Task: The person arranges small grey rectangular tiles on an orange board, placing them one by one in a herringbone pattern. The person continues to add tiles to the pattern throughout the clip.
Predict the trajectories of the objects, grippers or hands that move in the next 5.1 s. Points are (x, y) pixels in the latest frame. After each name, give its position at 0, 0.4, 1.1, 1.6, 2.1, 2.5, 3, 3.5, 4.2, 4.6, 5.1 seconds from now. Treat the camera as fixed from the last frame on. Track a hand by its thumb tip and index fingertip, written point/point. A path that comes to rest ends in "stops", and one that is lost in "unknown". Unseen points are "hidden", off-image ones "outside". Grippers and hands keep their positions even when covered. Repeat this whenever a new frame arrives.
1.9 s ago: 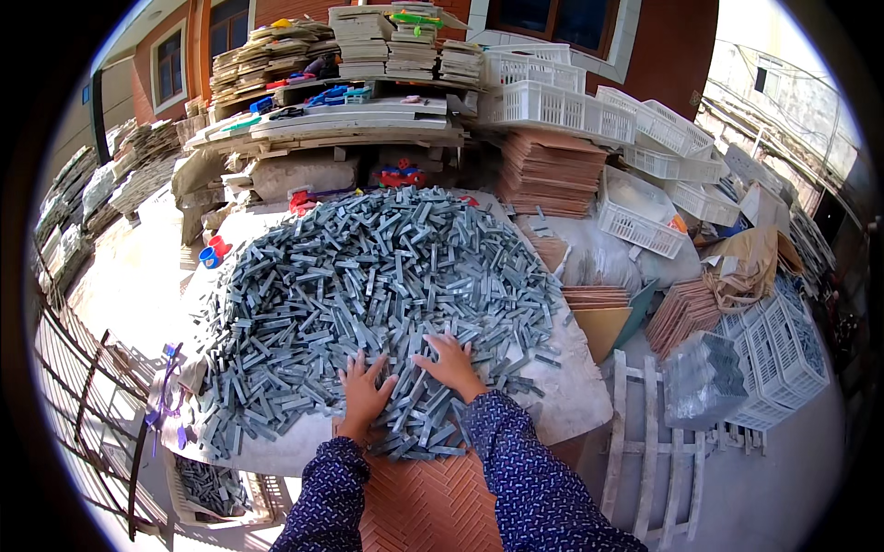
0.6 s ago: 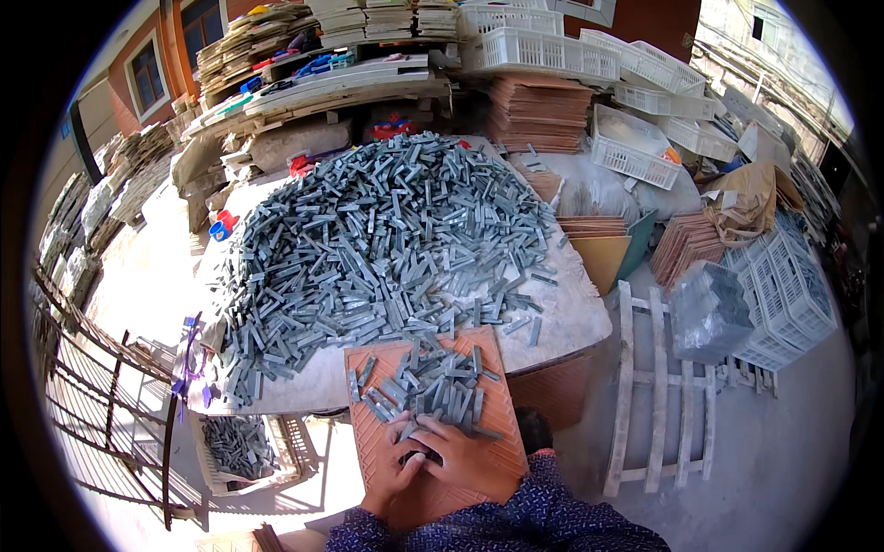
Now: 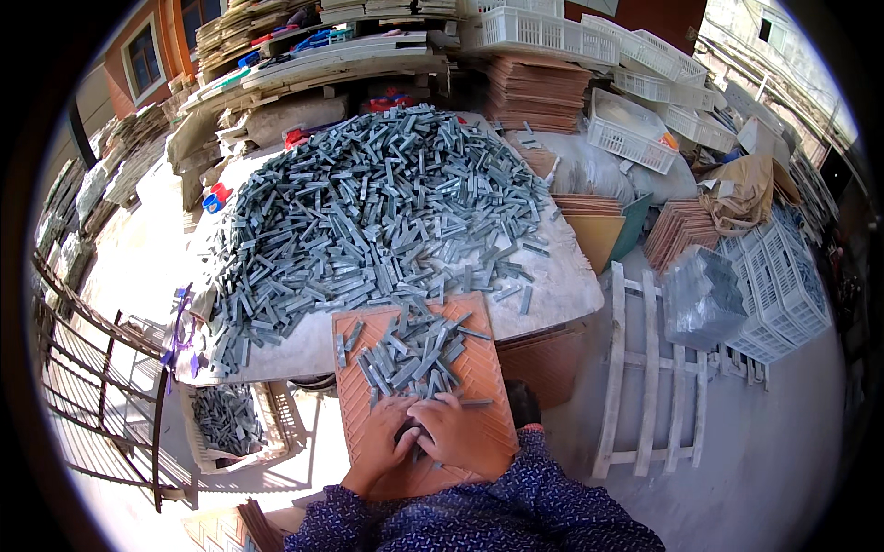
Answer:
grey rectangular tile: hidden hidden hidden hidden hidden hidden (483, 398) (488, 413) (494, 432) stops
grey rectangular tile: hidden hidden hidden hidden hidden hidden hidden hidden (458, 450) (459, 452) (473, 466)
left hand: (417, 432)/(413, 398) (426, 424)/(434, 393) (413, 459)/(411, 441) (425, 439)/(428, 408) (414, 341)/(417, 314) (408, 376)/(404, 358) (433, 461)/(433, 441) (430, 444)/(434, 428) (451, 458)/(453, 445) (452, 466)/(458, 453) (463, 473)/(465, 467)
right hand: (416, 433)/(407, 408) (445, 420)/(444, 398) (478, 434)/(466, 422) (475, 433)/(474, 421) (424, 353)/(429, 340) (469, 369)/(474, 358) (492, 407)/(494, 397) (487, 415)/(483, 399) (509, 432)/(507, 426) (505, 437)/(503, 430) (486, 469)/(479, 458)

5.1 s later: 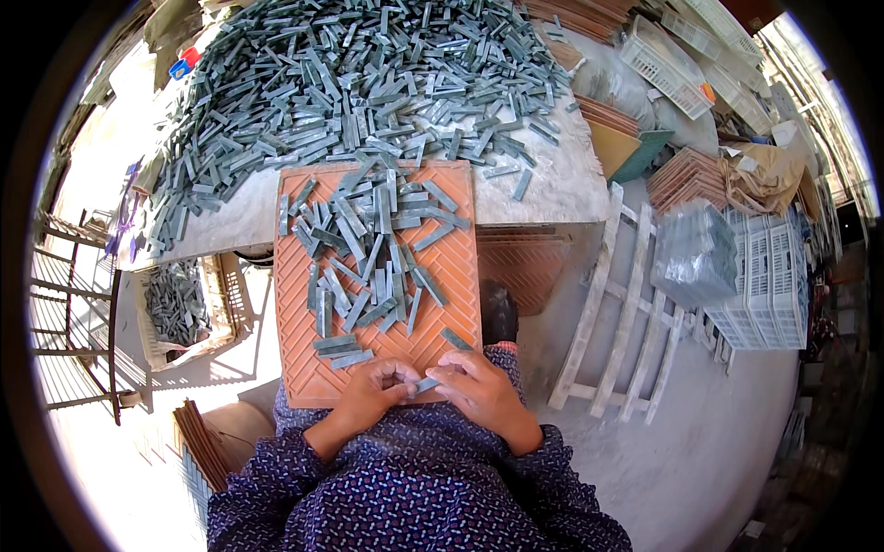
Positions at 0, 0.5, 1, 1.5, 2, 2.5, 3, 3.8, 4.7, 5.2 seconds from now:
grey rectangular tile: (427, 384) (455, 359) stops
grey rectangular tile: hidden hidden hidden hidden (442, 306) (432, 375) (426, 357) stops
left hand: (414, 387)/(418, 379) (403, 369)/(408, 363) (403, 371)/(407, 366) (400, 374)/(403, 365) (391, 372)/(390, 366) (410, 386)/(411, 369) (417, 380)/(412, 366) (415, 322)/(400, 309) (399, 346)/(397, 336) (412, 361)/(410, 348)
right hand: (442, 387)/(436, 373) (471, 372)/(473, 364) (469, 372)/(473, 360) (464, 365)/(468, 356) (457, 327)/(464, 304) (454, 377)/(451, 365) (467, 364)/(469, 350) (466, 336)/(466, 322) (467, 338)/(471, 335) (468, 340)/(471, 333)

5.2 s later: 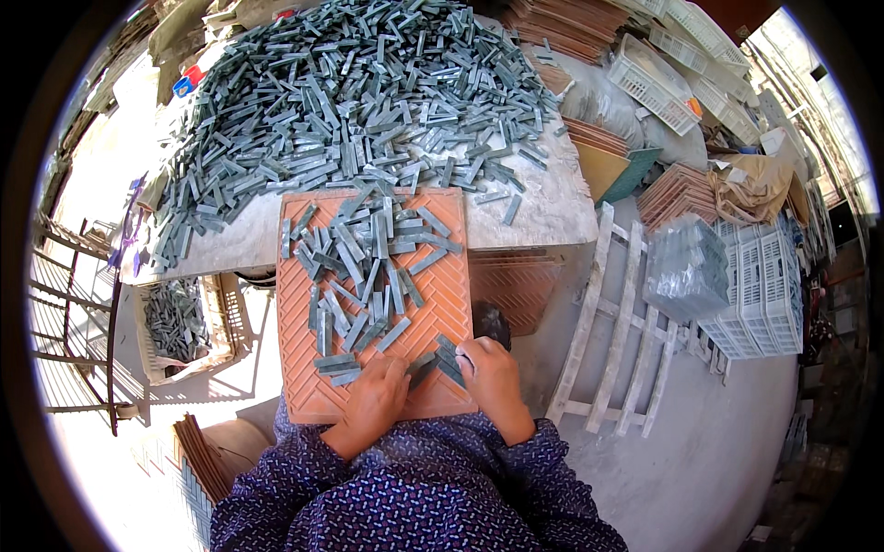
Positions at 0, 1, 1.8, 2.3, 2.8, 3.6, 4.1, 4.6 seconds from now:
grey rectangular tile: (394, 334) (394, 334) (402, 335) (416, 344) (419, 349) stops
grey rectangular tile: hidden hidden hidden hidden hidden (410, 285) (453, 317) (454, 325)
grey rectangular tile: hidden hidden hidden hidden hidden hidden (392, 303) (419, 332)
left hand: (407, 379)/(405, 366) (411, 394)/(424, 374) (387, 355)/(389, 340) (406, 367)/(405, 349) (405, 365)/(404, 353) (400, 344)/(397, 331) (382, 318)/(377, 314) (408, 346)/(404, 342)
right hand: (460, 359)/(463, 352) (444, 321)/(448, 308) (471, 351)/(468, 338) (459, 341)/(461, 328) (469, 346)/(472, 335) (424, 309)/(426, 283) (463, 327)/(463, 315) (468, 331)/(467, 321)

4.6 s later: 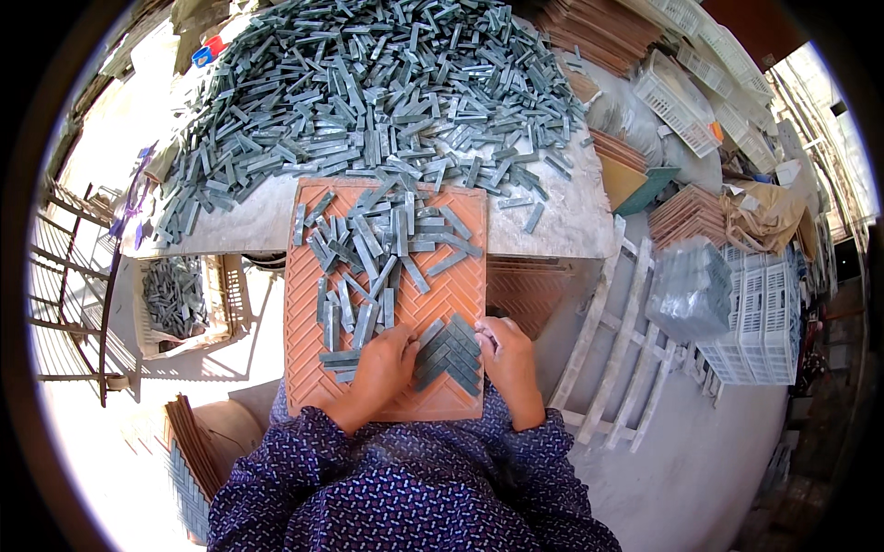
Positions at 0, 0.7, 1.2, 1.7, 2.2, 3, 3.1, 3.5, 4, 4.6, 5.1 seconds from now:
grey rectangular tile: (414, 275) (414, 275) (414, 275) (414, 275) (436, 281) (461, 309) stops
left hand: (416, 346)/(412, 342) (418, 356)/(419, 347) (417, 355)/(420, 341) (417, 348)/(426, 337) (416, 357)/(423, 348) (400, 319)/(389, 289) (401, 318)/(389, 289) (400, 318)/(393, 289) (420, 334)/(421, 316) (413, 349)/(414, 327) (408, 349)/(413, 326)
right hand: (478, 336)/(479, 326) (471, 336)/(472, 324) (473, 334)/(470, 320) (466, 325)/(465, 308) (445, 294)/(448, 277) (475, 319)/(475, 314) (472, 319)/(474, 314) (478, 337)/(481, 333) (475, 341)/(480, 334) (487, 352)/(490, 346) (490, 354)/(495, 347)

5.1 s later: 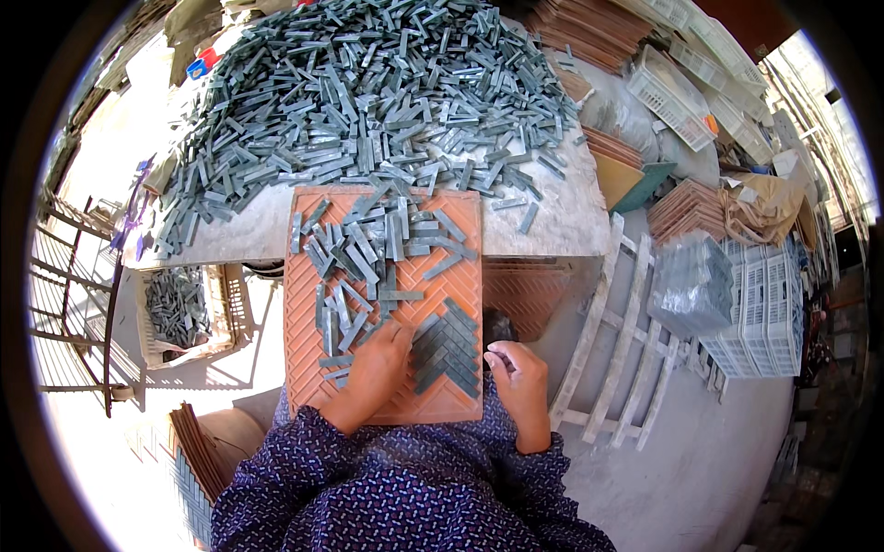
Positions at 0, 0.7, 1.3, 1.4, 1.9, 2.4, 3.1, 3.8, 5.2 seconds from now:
grey rectangular tile: (401, 295) (401, 295) (408, 301) (411, 301) (441, 333) (463, 361) (453, 363) (438, 358) hidden
left hand: (408, 353)/(412, 330) (404, 353)/(415, 318) (399, 308)/(401, 292) (404, 310)/(406, 296) (438, 338)/(439, 331) (447, 370)/(449, 355) (445, 373)/(444, 354) (440, 359)/(440, 346) (365, 363)/(371, 360)
right hand: (488, 355)/(494, 348) (487, 356)/(491, 349) (489, 357)/(493, 351) (488, 357)/(492, 350) (484, 358)/(489, 348) (465, 372)/(472, 352) (489, 350)/(470, 363) (461, 366)/(453, 373) (396, 341)/(406, 314)

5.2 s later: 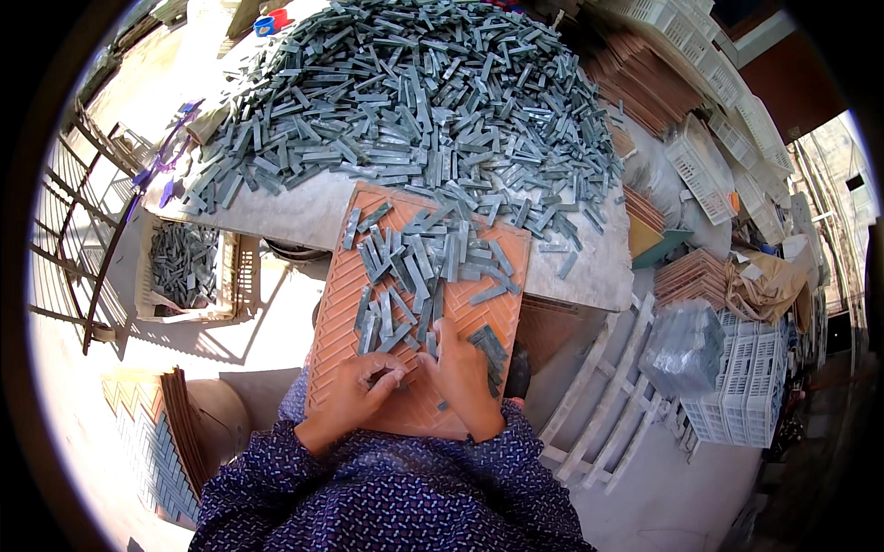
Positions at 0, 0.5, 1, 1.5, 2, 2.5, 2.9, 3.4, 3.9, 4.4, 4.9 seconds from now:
grey rectangular tile: hidden (440, 308) (440, 308) (440, 308) (424, 393) (421, 390) (422, 394) stops
left hand: (397, 372)/(401, 369) (390, 374)/(395, 373) (388, 374)/(393, 372) (393, 399)/(397, 377) (375, 398)/(382, 381) (377, 398)/(379, 382) (367, 401)/(369, 387) (380, 408)/(380, 391) (376, 405)/(380, 389) (378, 402)/(390, 383) (386, 406)/(393, 391)
right hand: (423, 354)/(439, 331) (491, 319)/(488, 315) (475, 327)/(483, 315) (438, 330)/(450, 307) (430, 408)/(438, 385) (417, 405)/(424, 376) (421, 405)/(417, 382) (434, 400)/(439, 380) (413, 396)/(414, 382) (394, 377)/(391, 365) (437, 392)/(441, 375)

